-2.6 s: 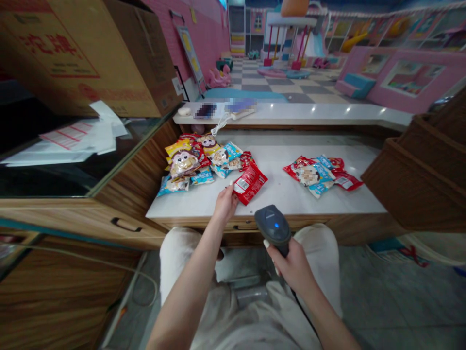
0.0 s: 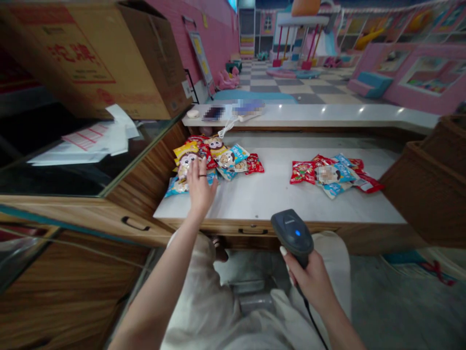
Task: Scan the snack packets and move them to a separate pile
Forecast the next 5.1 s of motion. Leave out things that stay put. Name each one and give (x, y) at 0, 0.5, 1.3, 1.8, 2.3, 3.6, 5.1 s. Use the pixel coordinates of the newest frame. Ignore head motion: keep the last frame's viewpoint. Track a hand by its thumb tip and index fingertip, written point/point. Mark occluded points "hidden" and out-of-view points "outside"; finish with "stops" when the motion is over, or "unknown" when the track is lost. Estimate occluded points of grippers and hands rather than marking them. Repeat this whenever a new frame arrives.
gray handheld barcode scanner: (293, 232) (286, 232) (277, 230) (270, 228) (268, 229) (268, 228) (312, 232)
yellow snack packet: (186, 163) (190, 159) (251, 191) (252, 197) (251, 198) (251, 197) (324, 168)
left hand: (217, 179)/(209, 159) (195, 168)/(191, 154) (247, 185)/(246, 186) (243, 187)/(245, 192) (243, 186)/(249, 190) (240, 186)/(247, 193) (304, 179)/(305, 160)
right hand: (281, 250)/(285, 261) (274, 252)/(281, 264) (268, 250)/(272, 255) (264, 247)/(265, 248) (261, 247)/(264, 252) (262, 248)/(263, 249) (297, 248)/(299, 259)

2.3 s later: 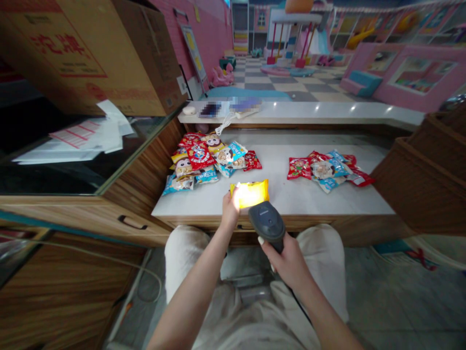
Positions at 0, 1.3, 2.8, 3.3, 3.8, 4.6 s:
gray handheld barcode scanner: (267, 223) (267, 222) (309, 224) (291, 225) (284, 226) hidden
yellow snack packet: (250, 193) (251, 193) (324, 161) stops
blue snack packet: (232, 153) (232, 153) (232, 153) (235, 151) (234, 172) (248, 187)
left hand: (242, 182)/(247, 187) (239, 182)/(246, 189) (300, 175)/(301, 156) (235, 160)/(231, 145) (227, 163)/(230, 166) (246, 182)/(246, 184)
right hand: (262, 240)/(264, 244) (262, 241)/(263, 242) (296, 240)/(297, 250) (281, 241)/(290, 255) (275, 243)/(278, 251) unknown

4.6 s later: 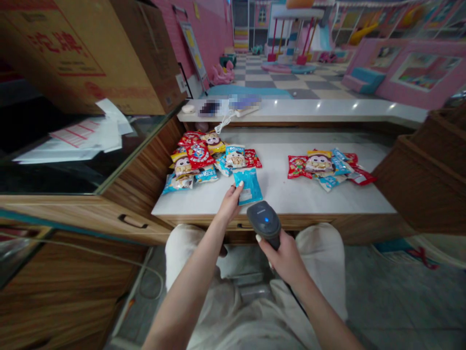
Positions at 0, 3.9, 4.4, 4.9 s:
gray handheld barcode scanner: hidden hidden (272, 217) (298, 222)
blue snack packet: (248, 186) (306, 168) stops
blue snack packet: (235, 157) (256, 187) (256, 187) (281, 165)
left hand: (246, 181)/(246, 183) (248, 181)/(248, 186) (248, 181)/(246, 187) (278, 163)/(277, 163)

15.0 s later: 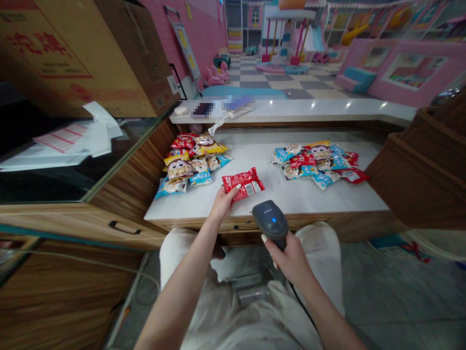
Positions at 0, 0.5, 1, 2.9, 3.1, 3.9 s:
gray handheld barcode scanner: (271, 221) (271, 221) (287, 222) (271, 225) (273, 225) (260, 219)
red snack packet: (243, 184) (243, 183) (256, 175) (316, 150) stops
yellow snack packet: (178, 167) (178, 167) (178, 167) (193, 158) (227, 177) (242, 188)
left hand: (242, 185)/(239, 182) (242, 184)/(239, 182) (254, 176)/(250, 173) (198, 171)/(192, 157) (218, 178)/(223, 171) (233, 180)/(235, 184)
right hand: (264, 238)/(268, 241) (264, 238)/(269, 244) (280, 239)/(286, 249) (261, 244)/(266, 254) (263, 242)/(265, 248) (254, 238)/(255, 241)

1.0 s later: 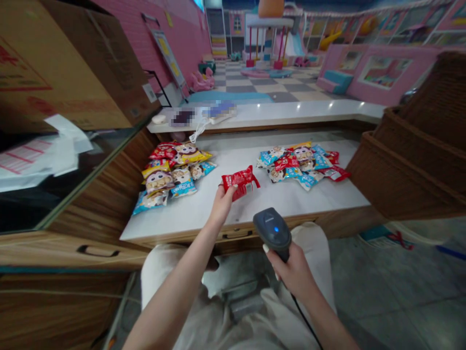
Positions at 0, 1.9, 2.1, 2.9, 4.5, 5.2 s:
gray handheld barcode scanner: (272, 229) (257, 234) (259, 233) (244, 229) hidden (262, 236)
red snack packet: (240, 182) (298, 152) stops
yellow snack packet: (158, 178) (170, 171) (208, 188) (226, 197) (281, 148) (277, 153)
left hand: (238, 183)/(235, 181) (177, 183)/(171, 169) (199, 188)/(205, 181) (216, 190)/(219, 193) (299, 161)/(288, 144) (183, 204)/(172, 184)
right hand: (266, 248)/(272, 258) (246, 256)/(253, 265) (249, 254)/(252, 258) (238, 250)/(241, 253) unknown

